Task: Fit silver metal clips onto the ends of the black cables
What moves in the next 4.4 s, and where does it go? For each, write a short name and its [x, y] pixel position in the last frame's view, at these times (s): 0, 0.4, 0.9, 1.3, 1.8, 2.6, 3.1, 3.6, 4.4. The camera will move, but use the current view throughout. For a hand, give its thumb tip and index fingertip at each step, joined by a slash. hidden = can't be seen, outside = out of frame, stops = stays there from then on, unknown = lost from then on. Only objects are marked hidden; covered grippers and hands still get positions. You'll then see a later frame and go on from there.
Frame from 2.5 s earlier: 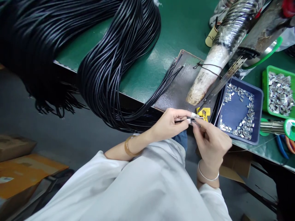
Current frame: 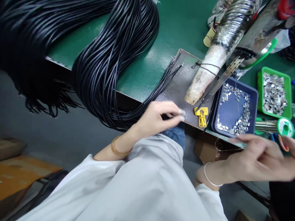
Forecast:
black cable: hidden hidden [157, 89] [134, 74] [183, 126] [180, 118] [182, 122] [182, 119] [180, 114]
silver metal clip: hidden hidden hidden hidden hidden [218, 123] [197, 121] [195, 121] [195, 114]
thin solder wire: hidden [233, 103] [234, 103] [235, 103] [231, 104] hidden hidden [203, 105] hidden
left hand: [180, 118]/[183, 115] [157, 91]/[161, 89] [151, 97]/[152, 91] [144, 93]/[140, 86] [196, 133]/[200, 131] [193, 119]/[191, 121] [193, 123]/[195, 122] [196, 123]/[193, 124] [196, 116]/[192, 117]

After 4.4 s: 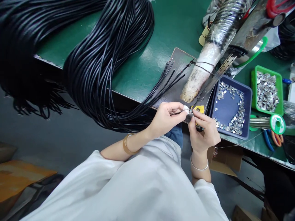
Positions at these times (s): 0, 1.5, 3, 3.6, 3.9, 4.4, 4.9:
black cable: [177, 112] [177, 113] [178, 113] [177, 116] [176, 121] [175, 117] [181, 121]
silver metal clip: [191, 112] [191, 112] [191, 113] [192, 114] [193, 119] [194, 116] [188, 119]
left hand: [192, 114]/[188, 115] [190, 115]/[188, 114] [189, 113]/[186, 114] [188, 117]/[187, 118] [188, 123]/[186, 121] [190, 121]/[186, 122] [184, 123]/[190, 120]
right hand: [192, 119]/[192, 120] [192, 116]/[194, 118] [193, 116]/[194, 118] [194, 118]/[195, 118] [195, 119]/[197, 120] [195, 129]/[198, 126] [186, 122]/[188, 123]

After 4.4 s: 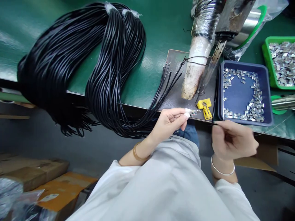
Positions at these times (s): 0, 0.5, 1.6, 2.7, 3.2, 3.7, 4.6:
black cable: [180, 115] [187, 118] [181, 110] stops
silver metal clip: [198, 111] [194, 116] [196, 107] stops
left hand: [195, 117]/[192, 119] [190, 120]/[196, 116] [195, 109]/[195, 108] [198, 108]/[193, 109] [195, 108]/[191, 111] [195, 108]/[194, 112] [195, 109]/[193, 113]
right hand: [203, 124]/[205, 121] [193, 118]/[195, 120] [198, 112]/[200, 115] stops

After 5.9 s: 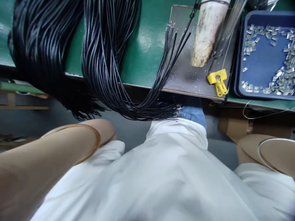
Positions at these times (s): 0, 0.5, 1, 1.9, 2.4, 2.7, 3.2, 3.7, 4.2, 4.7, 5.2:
black cable: hidden hidden hidden [129, 82] [209, 119] [195, 96] [200, 99] [185, 92] [192, 93] stops
silver metal clip: hidden hidden hidden hidden hidden hidden hidden hidden [212, 87] [210, 91] [210, 94]
thin solder wire: [226, 55] [226, 55] [226, 55] [263, 48] [266, 49] [262, 58] [255, 73] [258, 70] [246, 70] [233, 69] [218, 69]

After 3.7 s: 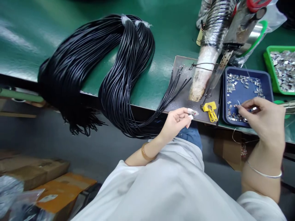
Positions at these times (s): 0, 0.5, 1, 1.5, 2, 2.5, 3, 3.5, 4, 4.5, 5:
black cable: [183, 117] [189, 118] [191, 118] [191, 119] [191, 121] [188, 115] [188, 113] [189, 111] [189, 111] [188, 112] [191, 118]
silver metal clip: hidden [205, 116] [203, 118] [203, 121] [203, 123] [202, 115] [202, 112] [203, 109] [203, 109] [203, 110] [206, 117]
thin solder wire: [239, 103] [230, 102] [220, 101] [209, 100] [208, 102] hidden hidden hidden hidden hidden hidden
left hand: [194, 116]/[194, 116] [202, 117]/[198, 121] [201, 120]/[200, 120] [203, 118]/[201, 123] [204, 122]/[199, 126] [204, 115]/[197, 117] [202, 111]/[200, 114] [202, 109]/[201, 112] [202, 110]/[201, 112] [201, 112]/[201, 113] [206, 118]/[203, 120]
right hand: [239, 107]/[244, 109] [208, 118]/[206, 119] [206, 119]/[204, 118] [210, 117]/[208, 116] [204, 120]/[204, 119] [206, 123]/[207, 121] [203, 119]/[204, 121] [204, 117]/[205, 116] [204, 116]/[205, 116] [205, 115]/[205, 114] [221, 119]/[220, 118]

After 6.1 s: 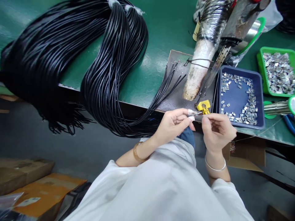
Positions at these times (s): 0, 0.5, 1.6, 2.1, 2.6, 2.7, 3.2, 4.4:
black cable: [184, 118] [182, 113] [183, 109] [183, 112] hidden hidden hidden hidden
black cable: hidden hidden hidden hidden hidden hidden [153, 88] [186, 117]
silver metal clip: [192, 118] [198, 111] [198, 108] [196, 111] hidden hidden hidden hidden
thin solder wire: hidden [218, 99] [219, 89] [230, 88] [239, 87] [240, 90] [239, 79] [207, 97]
left hand: [196, 118]/[195, 116] [199, 113]/[194, 115] [197, 107]/[193, 111] [197, 111]/[193, 114] [188, 125]/[190, 122] [179, 111]/[179, 105] [164, 97]/[163, 96] [198, 120]/[197, 119]
right hand: [203, 118]/[205, 116] [198, 117]/[199, 119] [197, 115]/[199, 116] [196, 119]/[198, 121] [238, 112]/[243, 113] [232, 110]/[236, 111] [228, 103]/[232, 104] [200, 118]/[200, 117]

